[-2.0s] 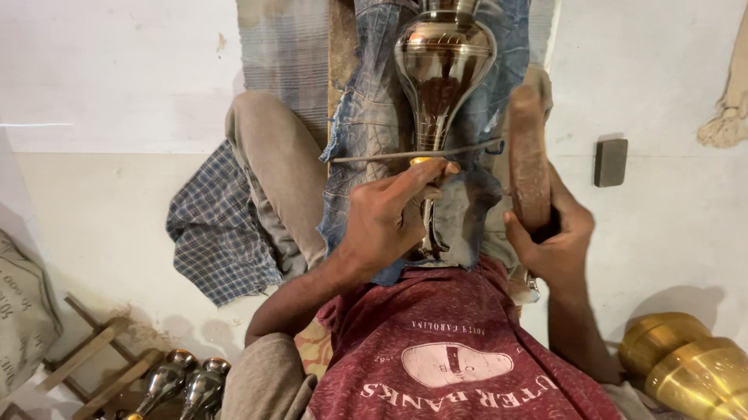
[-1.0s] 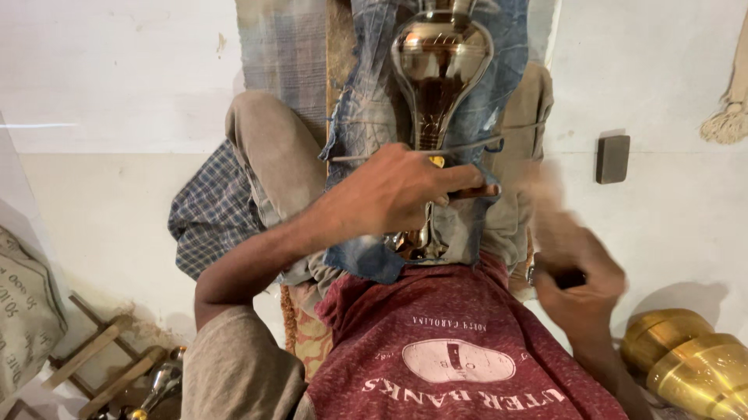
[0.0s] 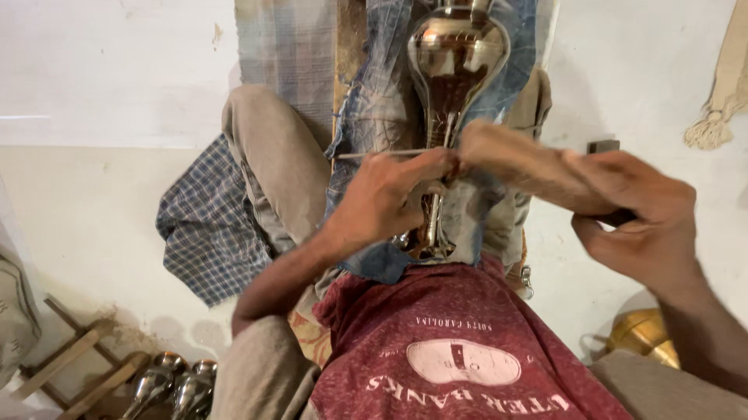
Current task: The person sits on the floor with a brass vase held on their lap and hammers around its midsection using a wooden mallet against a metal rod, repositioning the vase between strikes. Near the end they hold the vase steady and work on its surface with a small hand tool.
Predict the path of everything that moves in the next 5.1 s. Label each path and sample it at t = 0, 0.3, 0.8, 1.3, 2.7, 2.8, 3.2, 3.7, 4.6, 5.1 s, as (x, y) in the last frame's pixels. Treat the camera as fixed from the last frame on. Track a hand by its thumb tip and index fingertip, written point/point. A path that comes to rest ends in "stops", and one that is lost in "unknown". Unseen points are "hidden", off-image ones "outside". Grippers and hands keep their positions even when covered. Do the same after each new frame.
wooden mallet stick: (561, 177) (551, 115) (518, 133) (565, 172) (560, 166) (572, 162) (550, 147) (562, 157) (496, 89) (431, 272)
small engraving chisel: (450, 170) (426, 164) (442, 170) (457, 175) (458, 168) (458, 167) (445, 162) (433, 161) (412, 160) (367, 155)
left hand: (418, 194)/(455, 163) (419, 177)/(430, 157) (415, 182)/(420, 156) (424, 200)/(456, 160) (426, 188)/(461, 160) (424, 193)/(459, 160) (421, 177)/(449, 149) (423, 179)/(450, 156) (416, 174)/(408, 155) (385, 166)/(367, 145)
right hand: (582, 217)/(587, 154) (611, 157)/(536, 100) (584, 144)/(493, 100) (580, 213)/(561, 158) (586, 196)/(572, 140) (578, 190)/(557, 137) (583, 175)/(554, 124) (579, 176)/(560, 131) (571, 117)/(461, 72) (453, 270)/(443, 245)

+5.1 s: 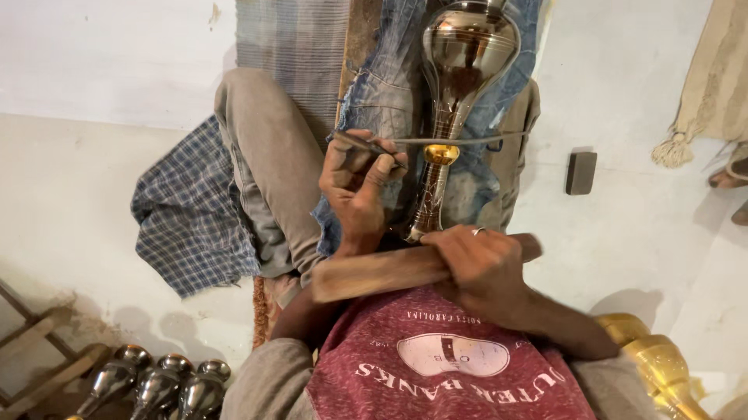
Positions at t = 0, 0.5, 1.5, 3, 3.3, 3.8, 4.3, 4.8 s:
wooden mallet stick: (421, 267) (469, 257) (539, 168) (500, 221) (537, 224) (551, 169) (526, 133) (522, 127)
small engraving chisel: (367, 146) (376, 156) (453, 156) (471, 179) (474, 187) (451, 167) hidden hidden
left hand: (384, 158)/(368, 136) (395, 167)/(379, 146) (414, 192)/(450, 146) (430, 176)/(479, 164) (434, 180)/(487, 172) (409, 189)/(447, 160) (420, 173)/(418, 154) (426, 184)/(428, 166)
right hand: (442, 267)/(434, 241) (448, 261)/(461, 242) (510, 204)/(538, 160) (485, 253)/(511, 211) (522, 243)/(540, 220) (570, 202)/(575, 147) (570, 150)/(493, 92) (559, 159)/(502, 94)

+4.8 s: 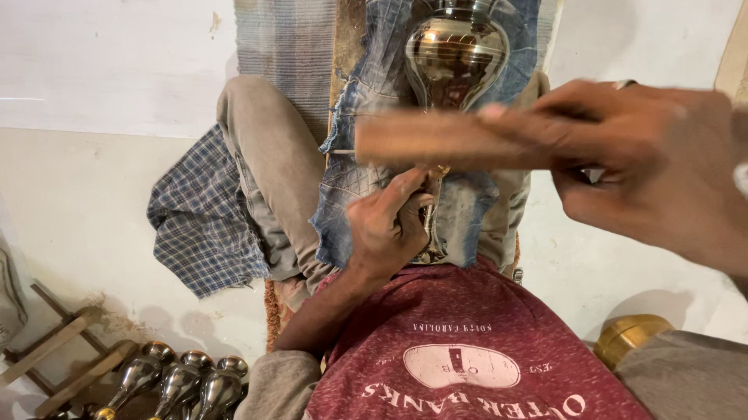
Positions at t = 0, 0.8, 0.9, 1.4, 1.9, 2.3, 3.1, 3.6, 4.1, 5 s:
wooden mallet stick: (514, 140) (580, 215) (543, 223) (539, 228) (547, 183) (550, 171) (544, 159) (504, 106) (430, 282) (494, 213)
small engraving chisel: hidden (474, 195) (464, 200) (453, 175) hidden hidden hidden (417, 167) (376, 181) (353, 178)
left hand: (423, 192)/(424, 176) (427, 209)/(468, 181) (419, 206)/(473, 189) (418, 196)/(456, 164) (418, 194)/(454, 166) (420, 193)/(448, 165) (419, 183)/(445, 158) (416, 183)/(411, 170) (395, 190)/(379, 176) (375, 192)/(365, 174)
right hand: (556, 171)/(489, 108) (555, 246)/(567, 202) (555, 260)/(573, 212) (525, 259)/(553, 208) (583, 194)/(586, 152) (574, 200)/(550, 132) (581, 188)/(551, 125) (568, 131)/(465, 91) (454, 274)/(444, 249) (458, 244)/(461, 228)

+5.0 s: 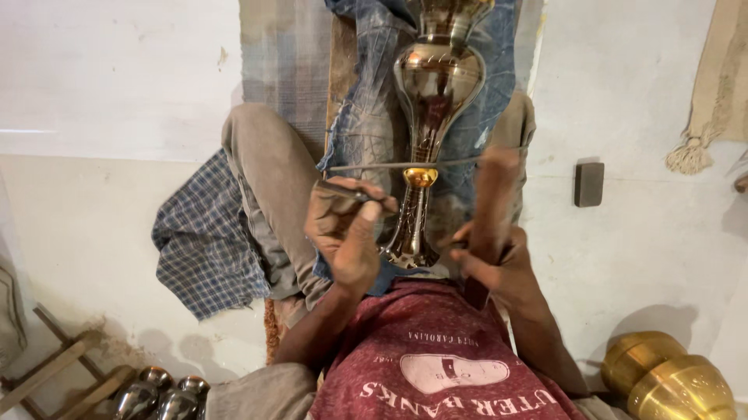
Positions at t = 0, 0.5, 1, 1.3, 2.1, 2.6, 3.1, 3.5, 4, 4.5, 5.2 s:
wooden mallet stick: (489, 228) (544, 213) (512, 151) (544, 164) (564, 246) stops
small engraving chisel: (349, 192) (357, 184) (405, 139) (385, 145) (270, 178) (233, 219) (202, 254) hidden hidden hidden hidden
blue checkered cloth: (208, 238) (208, 238) (208, 238) (208, 238) (208, 238) (208, 238) (191, 233) (196, 241) (218, 292) (206, 302) (206, 302)
left hand: (370, 205)/(360, 189) (373, 185)/(374, 178) (419, 134)/(409, 114) (399, 142)/(399, 124) (286, 152)/(287, 156) (227, 229)/(219, 233) (191, 231)/(184, 228) (128, 286)/(136, 279) (250, 268)/(251, 292) (206, 210)/(194, 206) (183, 200)/(177, 190)
right hand: (454, 258)/(456, 242) (509, 213)/(518, 201) (475, 176)/(478, 152) (518, 178)/(533, 154) (532, 276)/(542, 260) (517, 279)/(515, 265) (498, 171)/(505, 170) (496, 166)/(510, 166) (500, 164)/(515, 165) (500, 158)/(513, 163) (503, 169)/(518, 161)

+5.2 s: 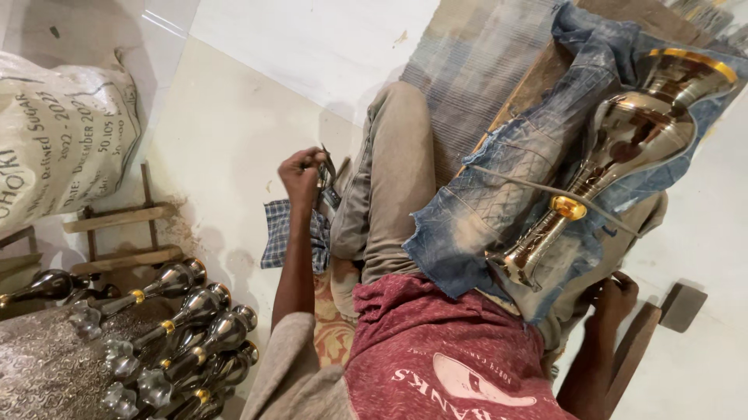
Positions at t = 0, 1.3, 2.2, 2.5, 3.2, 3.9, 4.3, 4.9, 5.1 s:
metal divider compass: (326, 163) (429, 223) (326, 193) (321, 192) (412, 216) (658, 238) (643, 241) (641, 224) (655, 220)
slim dark metal tool: hidden hidden (303, 191) (279, 180) (369, 178) (359, 126) (364, 136) stops
left hand: (324, 144)/(325, 134) (313, 176)/(297, 166) (321, 141)/(314, 138) (282, 149)/(277, 147) (377, 155)/(380, 153) (366, 113)/(355, 102) (512, 142)/(504, 106) (629, 177)/(622, 83) (633, 176)/(625, 83)
right hand: (608, 256)/(625, 256) (424, 241)/(431, 185) (312, 187)/(303, 171) (306, 188)/(300, 168) (397, 241)/(399, 205) (630, 221)/(683, 211) (619, 215)/(669, 208) (620, 214)/(670, 201) (636, 211)/(679, 188)

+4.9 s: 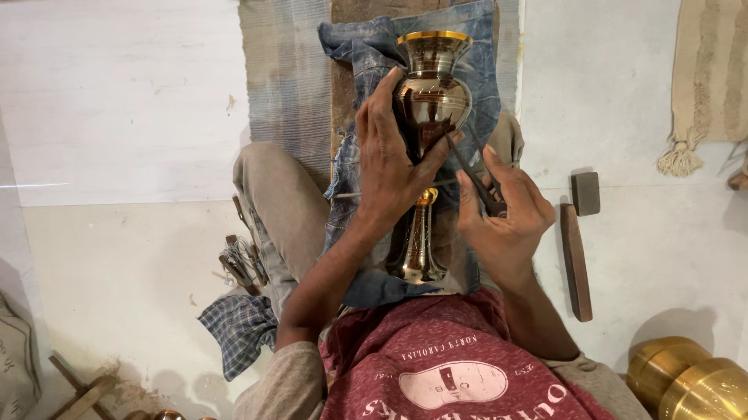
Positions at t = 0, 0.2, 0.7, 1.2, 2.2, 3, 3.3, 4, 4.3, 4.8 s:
metal divider compass: (479, 177) (485, 170) (492, 138) (497, 140) (475, 153) (466, 164) (470, 141) (484, 140) (481, 164) (460, 167)
left hand: (453, 141)/(393, 78) (455, 139)/(396, 76) (450, 137)/(401, 78) (453, 137)/(403, 78) (458, 138)/(406, 78) (457, 167)/(398, 88) (453, 166)/(398, 86) (447, 169)/(397, 92) (446, 162)/(394, 95) (443, 156)/(390, 89)
right hand: (462, 176)/(486, 149) (470, 169)/(485, 136) (479, 157)/(481, 115) (478, 155)/(488, 114) (482, 169)/(484, 143) (492, 168)/(487, 161) (506, 179)/(476, 138) (485, 161)/(491, 121) (467, 165)/(478, 149) (447, 164)/(465, 163)

